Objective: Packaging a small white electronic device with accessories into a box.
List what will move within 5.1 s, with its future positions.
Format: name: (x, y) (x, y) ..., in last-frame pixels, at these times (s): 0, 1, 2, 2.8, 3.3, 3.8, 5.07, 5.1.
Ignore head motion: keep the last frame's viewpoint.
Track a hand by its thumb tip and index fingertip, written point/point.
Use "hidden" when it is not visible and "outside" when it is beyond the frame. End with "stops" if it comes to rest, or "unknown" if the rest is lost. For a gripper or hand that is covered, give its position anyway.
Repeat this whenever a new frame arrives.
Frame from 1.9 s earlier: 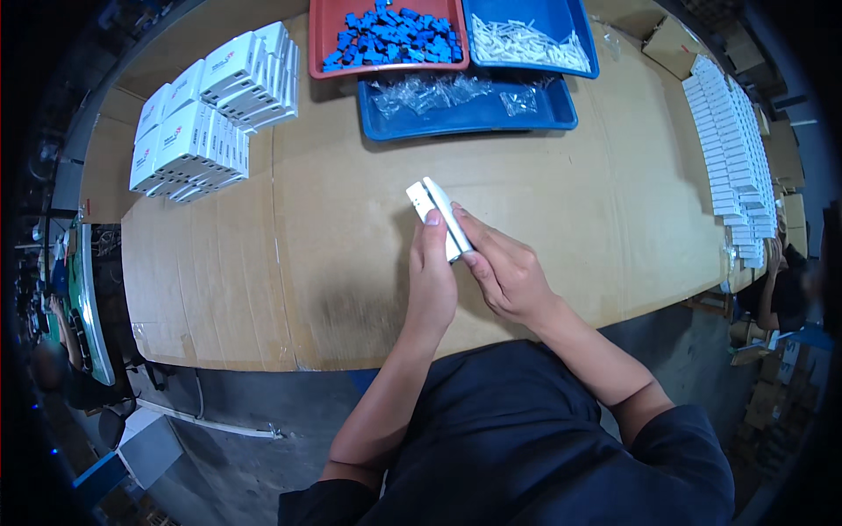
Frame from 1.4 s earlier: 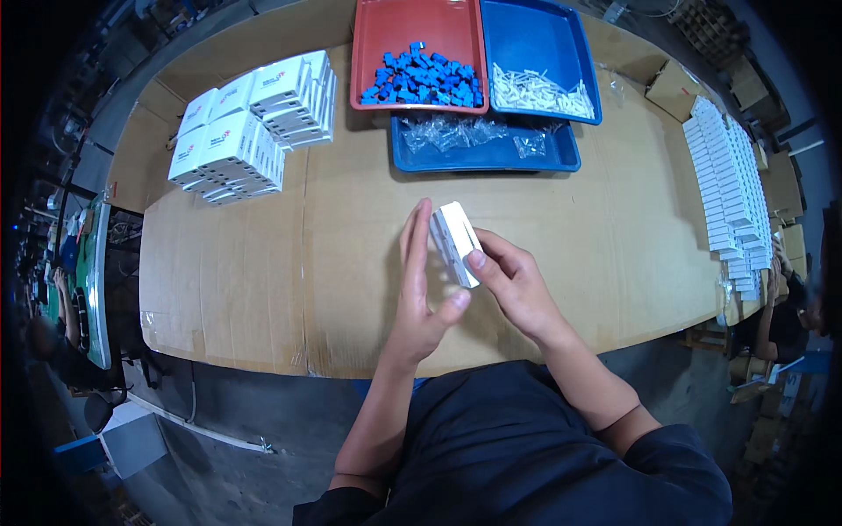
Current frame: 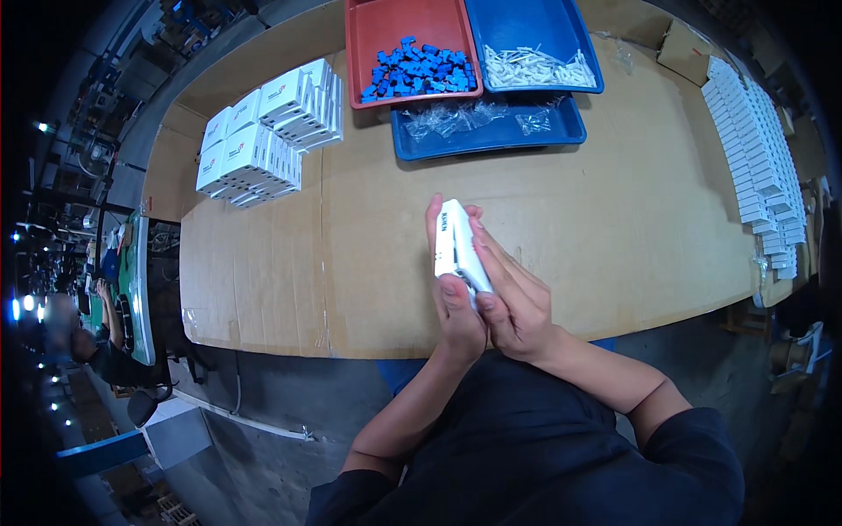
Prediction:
white plastic device base: (447, 245) (465, 280) (469, 269) (496, 253) (453, 241) (460, 250) (462, 240) (463, 241)
white square device cover: (470, 250) (477, 268) (496, 267) (509, 247) (470, 240) (475, 246) (486, 255) (486, 256)
left hand: (437, 284)/(435, 200) (466, 319)/(449, 232) (443, 245)/(486, 228) (494, 262)/(471, 222) (452, 245)/(464, 226) (460, 252)/(474, 235) (446, 269)/(448, 197) (449, 274)/(449, 198)
right hand: (479, 292)/(475, 240) (475, 289)/(473, 236) (487, 311)/(489, 233) (526, 236)/(494, 217) (487, 279)/(478, 238) (493, 277)/(487, 242) (484, 291)/(486, 236) (486, 293)/(488, 239)

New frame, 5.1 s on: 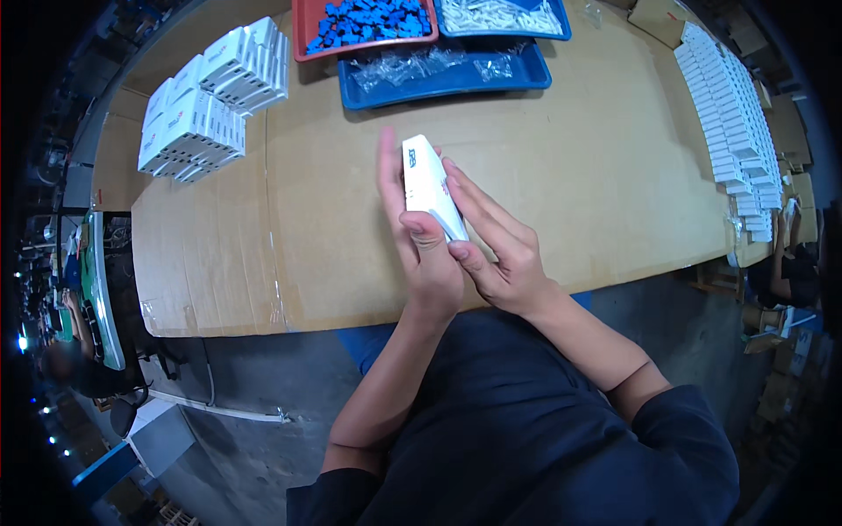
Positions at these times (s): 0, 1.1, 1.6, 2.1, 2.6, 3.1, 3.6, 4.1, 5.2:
white plastic device base: (417, 184) (422, 214) (424, 239) (397, 207) (440, 232) (463, 235) (418, 236) (427, 191) (429, 188)
white square device cover: (445, 200) (432, 205) (435, 224) (421, 211) (459, 231) (508, 185) (495, 231) (481, 178) (482, 166)
small clear plastic bag: (493, 68) (493, 68) (493, 68) (493, 68) (493, 68) (493, 68) (493, 68) (493, 68) (448, 182)
left hand: (401, 218)/(401, 140) (453, 232)/(388, 158) (417, 277)/(404, 182) (410, 244)/(396, 167) (411, 195)/(465, 187) (415, 205)/(474, 197) (415, 261)/(387, 216) (427, 220)/(395, 176) (428, 179)/(433, 166)
right hand: (447, 243)/(447, 182) (438, 226)/(429, 189) (437, 243)/(427, 198) (449, 227)/(436, 188) (447, 271)/(442, 193) (508, 207)/(496, 146) (504, 265)/(512, 244) (493, 161)/(494, 153) (469, 176)/(460, 175)

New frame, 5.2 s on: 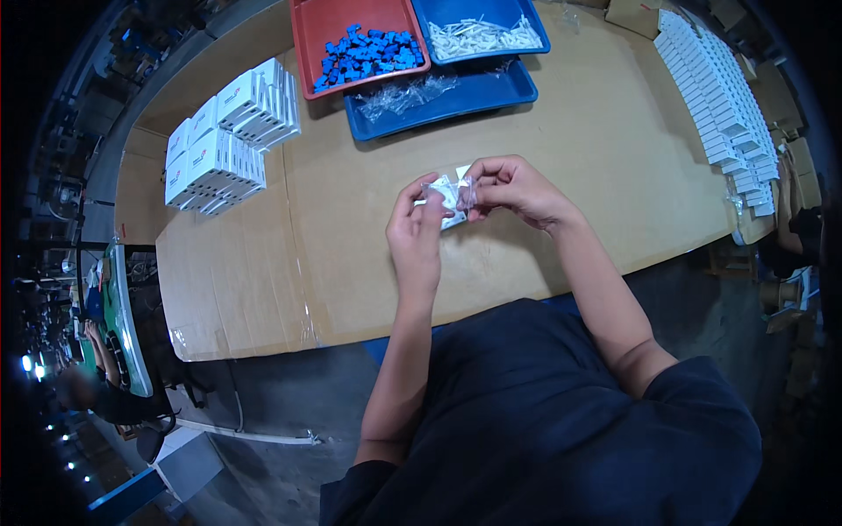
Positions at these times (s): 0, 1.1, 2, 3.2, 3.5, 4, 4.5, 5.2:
small clear plastic bag: (451, 196) (449, 236) (450, 244) (457, 242) (453, 231) (458, 246) (459, 258) (457, 261)
left hand: (433, 196)/(437, 183) (453, 226)/(451, 221) (469, 253)/(451, 220) (439, 224)/(467, 227) (444, 226)/(466, 223) (452, 230)/(477, 242) (439, 230)/(472, 237) (437, 239)/(473, 248)
right hand: (470, 189)/(462, 189) (466, 228)/(464, 228) (468, 231)/(462, 232) (466, 235)/(463, 237) (466, 239)/(462, 241) (455, 262)/(476, 268) (487, 82)/(482, 82) (498, 38)/(494, 33)

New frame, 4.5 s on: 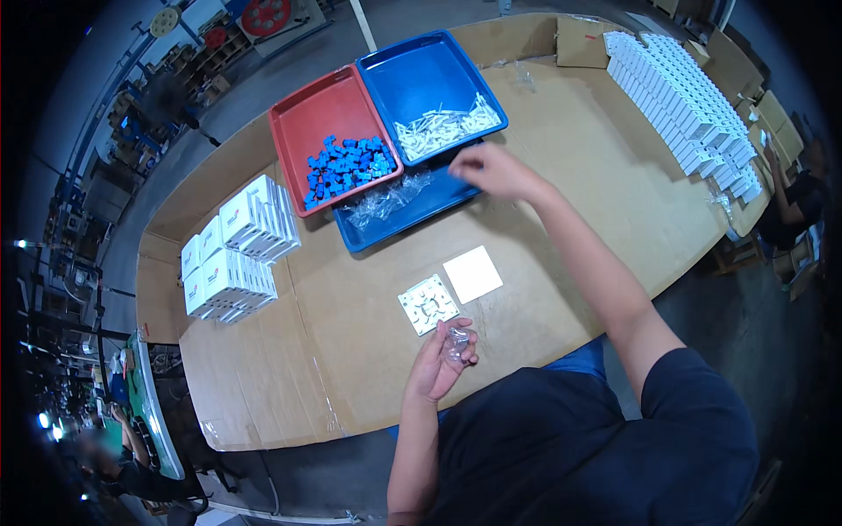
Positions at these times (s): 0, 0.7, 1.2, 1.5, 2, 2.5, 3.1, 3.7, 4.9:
small clear plastic bag: (458, 346) (458, 348) (461, 346) (458, 342) (434, 313) (451, 315) (447, 319) (454, 327) (448, 326)
small white plastic sleeve: hidden hidden hidden (454, 116) (461, 195) (452, 289) (440, 303) (463, 332) hidden
left hand: (438, 322)/(470, 323) (438, 329)/(473, 332) (440, 327)/(476, 328) (437, 325)/(471, 327) (403, 300)/(438, 286) (426, 298)/(461, 292) (422, 301)/(457, 294) (431, 303)/(457, 299) (427, 315)/(454, 303)
right hand: (458, 175)/(454, 175) (463, 121)/(460, 116) (455, 124)/(457, 116) (457, 115)/(466, 107) (460, 190)/(459, 186) (457, 289)/(452, 287) (444, 301)/(443, 308) (435, 318)/(450, 318) (475, 122)/(472, 117)

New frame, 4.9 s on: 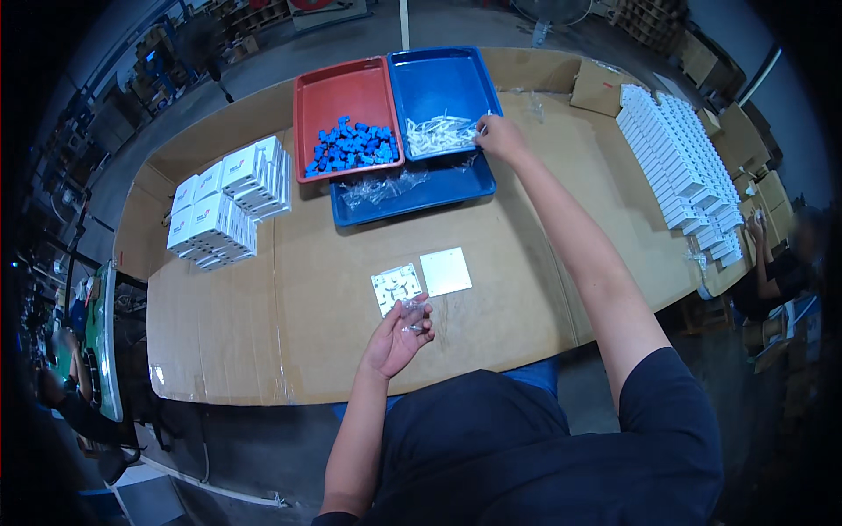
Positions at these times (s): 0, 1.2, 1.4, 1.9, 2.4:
small white plastic sleeve: (478, 133) (434, 288) (425, 290) (420, 314) (418, 325)
right hand: (482, 136)/(480, 131) (433, 290)/(430, 285) (428, 290)/(426, 285) (422, 303)/(421, 304) (412, 304)/(411, 310)

